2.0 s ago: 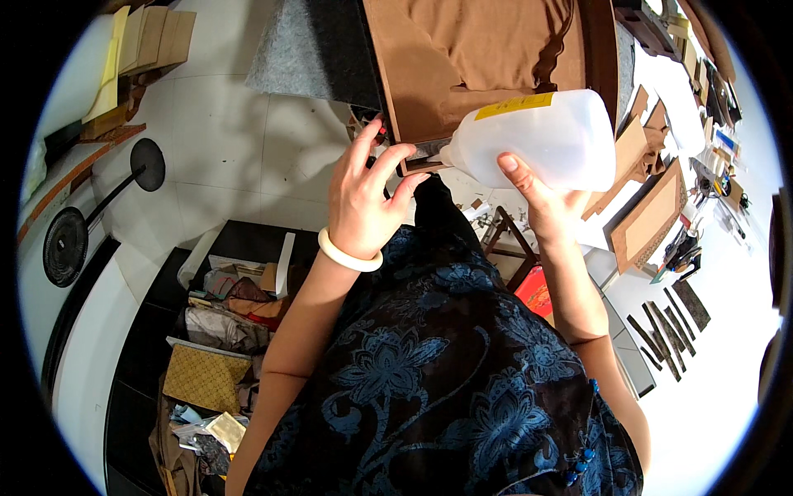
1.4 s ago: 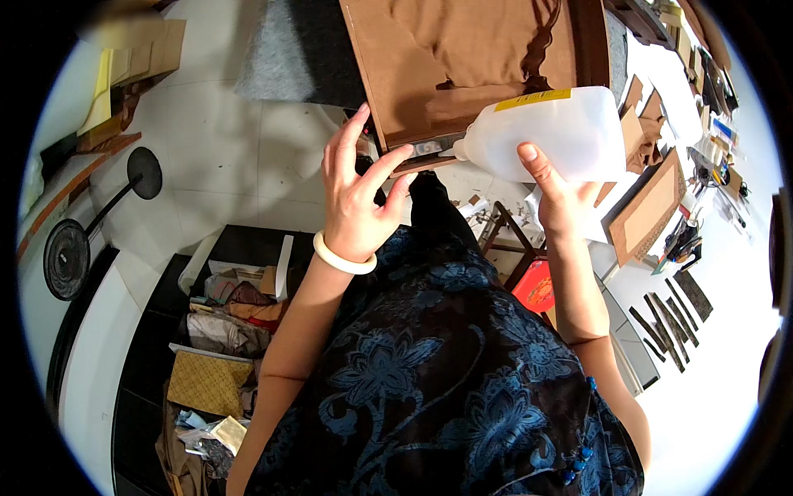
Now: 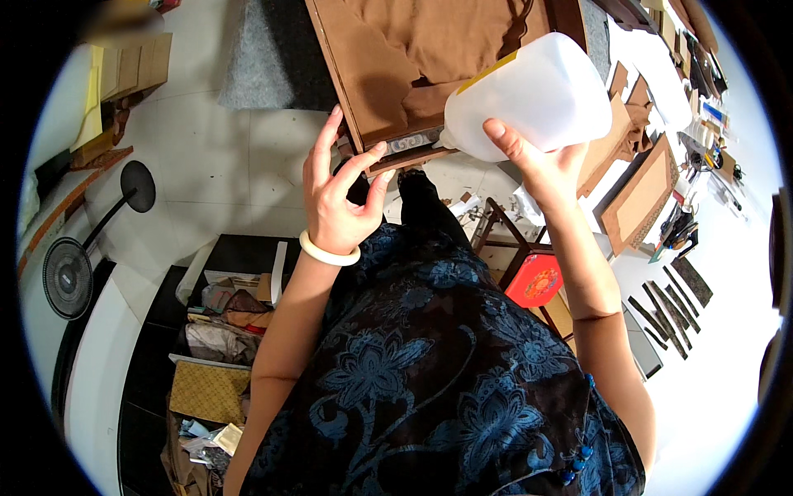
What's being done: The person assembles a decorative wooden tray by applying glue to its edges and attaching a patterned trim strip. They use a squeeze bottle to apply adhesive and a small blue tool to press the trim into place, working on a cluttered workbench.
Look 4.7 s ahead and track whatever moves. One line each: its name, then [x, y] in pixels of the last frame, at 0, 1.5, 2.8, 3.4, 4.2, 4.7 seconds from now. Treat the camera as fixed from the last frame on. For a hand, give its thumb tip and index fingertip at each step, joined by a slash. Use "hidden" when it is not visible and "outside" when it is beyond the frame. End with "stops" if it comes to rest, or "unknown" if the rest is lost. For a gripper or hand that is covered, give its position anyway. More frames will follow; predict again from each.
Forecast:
white squeeze glue bottle with yellow label: [529, 99] [502, 104] [561, 109] [574, 90] [601, 97] [617, 104]
left hand: [385, 171]/[383, 149] [378, 179]/[373, 157] [386, 186]/[371, 161] stops
right hand: [486, 127]/[515, 85] [459, 130]/[489, 87] [545, 117]/[568, 91] [548, 96]/[572, 76] [578, 101]/[598, 85] [592, 108]/[618, 93]

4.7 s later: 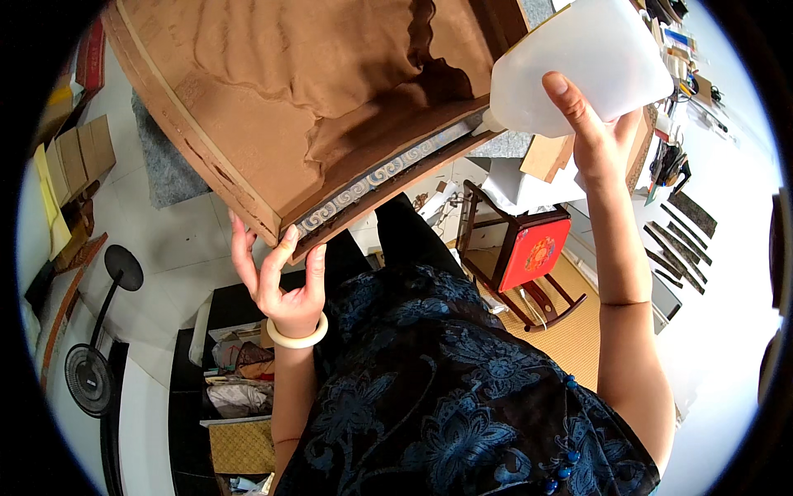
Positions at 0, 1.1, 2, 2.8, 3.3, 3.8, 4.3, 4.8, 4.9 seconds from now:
white squeeze glue bottle with yellow label: [579, 68] [612, 63] [631, 83] [574, 136] [495, 189] [380, 263] [535, 167] [542, 140] [552, 136]
right hand: [548, 85]/[577, 51] [591, 56]/[606, 36] [581, 95]/[607, 65] [493, 157]/[537, 98] [421, 232]/[411, 163] [350, 265]/[354, 170] [514, 157]/[548, 119] [566, 120]/[538, 96] [587, 116]/[539, 94]

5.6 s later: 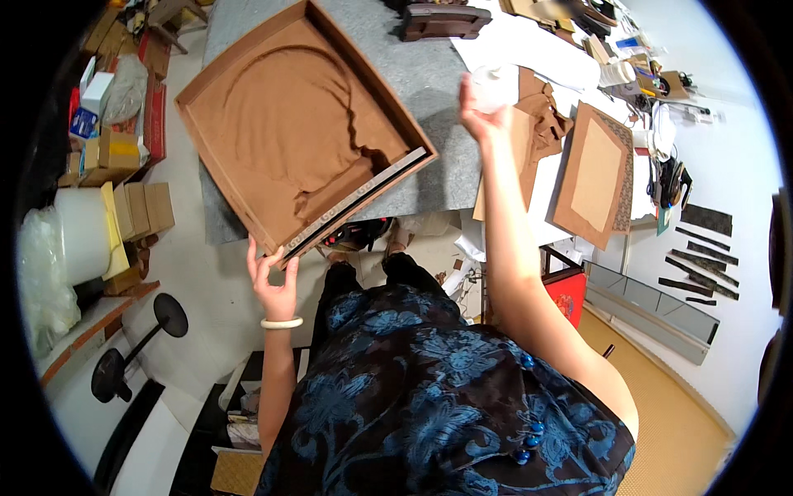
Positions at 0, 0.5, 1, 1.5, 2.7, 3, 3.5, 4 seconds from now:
white squeeze glue bottle with yellow label: [493, 87] [452, 75] stops
thin blue brush: hidden hidden hidden [607, 79] [490, 139] [328, 230] [310, 247] [305, 244]
left hand: [293, 259]/[281, 254] [269, 265]/[263, 260] [262, 261]/[254, 253] [247, 281]/[231, 280] [300, 258]/[289, 255] [304, 261]/[290, 255] stops
right hand: [501, 83]/[477, 72] [451, 94]/[418, 91] [612, 140]/[608, 139] [607, 85]/[607, 87] [548, 138]/[526, 132] [341, 220]/[340, 214] [309, 249]/[311, 242] [303, 239]/[307, 240]

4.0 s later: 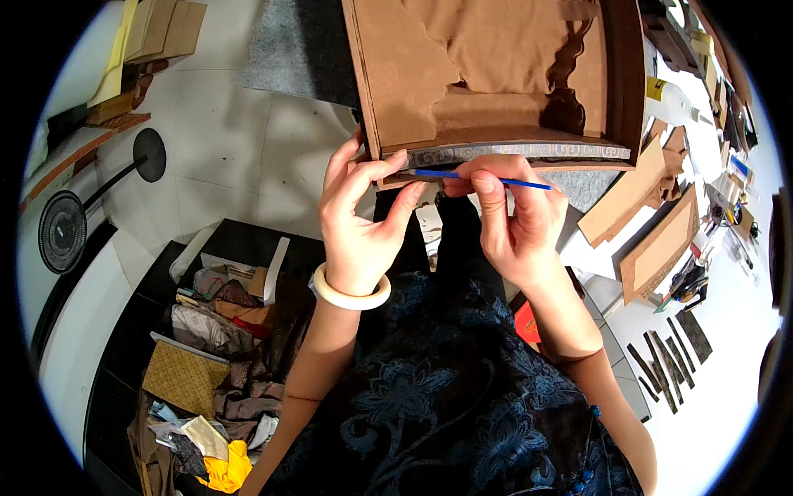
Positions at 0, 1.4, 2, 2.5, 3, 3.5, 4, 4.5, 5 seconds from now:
thin blue brush: [471, 177] [494, 198] [531, 181] [549, 192] [559, 175] [513, 164] [457, 169] [478, 167] [559, 177]
right hand: [473, 168]/[476, 173] [487, 195]/[492, 195] [552, 196]/[532, 186] [562, 202]/[543, 197] [573, 189]/[556, 174] [537, 182]/[520, 168] [467, 182]/[455, 172] [494, 177]/[486, 169] [572, 186]/[560, 172]

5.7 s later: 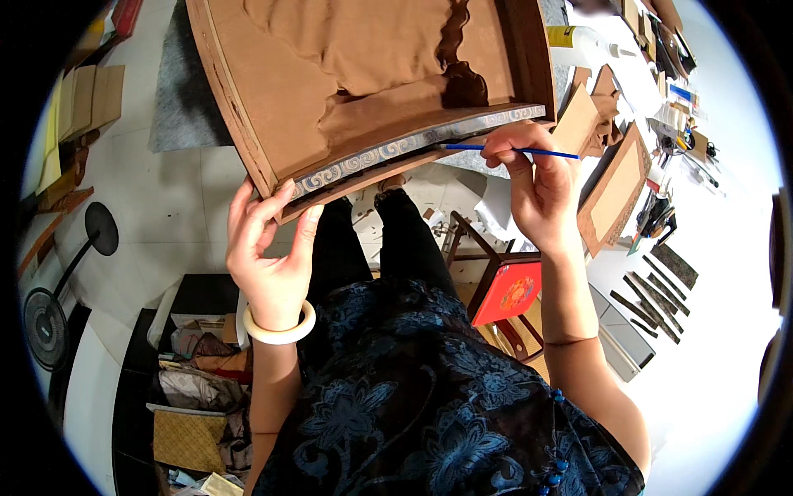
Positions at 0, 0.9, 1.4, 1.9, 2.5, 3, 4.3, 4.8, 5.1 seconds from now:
white squeeze glue bottle with yellow label: [576, 46] [576, 46] [576, 46] [576, 46] [576, 46] [576, 46] [576, 46] [580, 48] [642, 76]
thin blue brush: [498, 149] [542, 164] [590, 172] [558, 156] [575, 135] [519, 173] [569, 142] stops
left hand: [310, 210]/[291, 189] [308, 206]/[284, 184] [300, 204]/[281, 185] [298, 202]/[280, 185] [300, 205]/[281, 185] [304, 203]/[286, 184] [288, 197]/[273, 180] [285, 196]/[273, 178] [293, 196]/[275, 174]
right hand: [512, 149]/[500, 145] [545, 173]/[530, 158] [571, 158]/[569, 155] [557, 158]/[549, 146] [563, 129]/[556, 120] [517, 181]/[505, 165] [562, 118]/[563, 127] [565, 53]/[523, 29] [626, 71]/[593, 31]

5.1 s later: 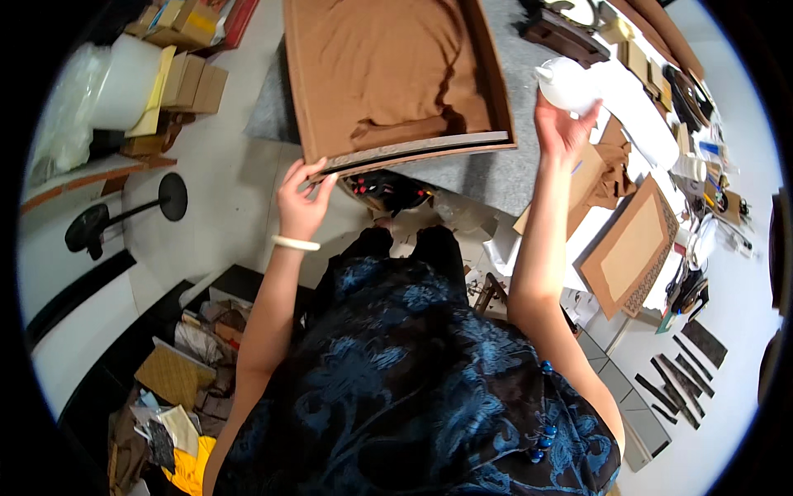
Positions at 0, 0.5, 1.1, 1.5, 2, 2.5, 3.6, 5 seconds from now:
white squeeze glue bottle with yellow label: [567, 86] [413, 167] [377, 171] [355, 191] [360, 193] [358, 189] [430, 175] [513, 164]
left hand: [332, 177]/[325, 161] [344, 176]/[334, 161] [345, 179]/[338, 159] [349, 179]/[337, 158] [348, 180]/[336, 159] [350, 181]/[336, 159] [341, 183]/[332, 162] [328, 187]/[320, 170]
right hand: [598, 103]/[571, 76] [421, 190]/[453, 143] [384, 192]/[420, 145] [381, 218]/[401, 146] [423, 174]/[406, 159] [436, 169]/[411, 163] [491, 165]/[465, 156] [541, 186]/[544, 158]

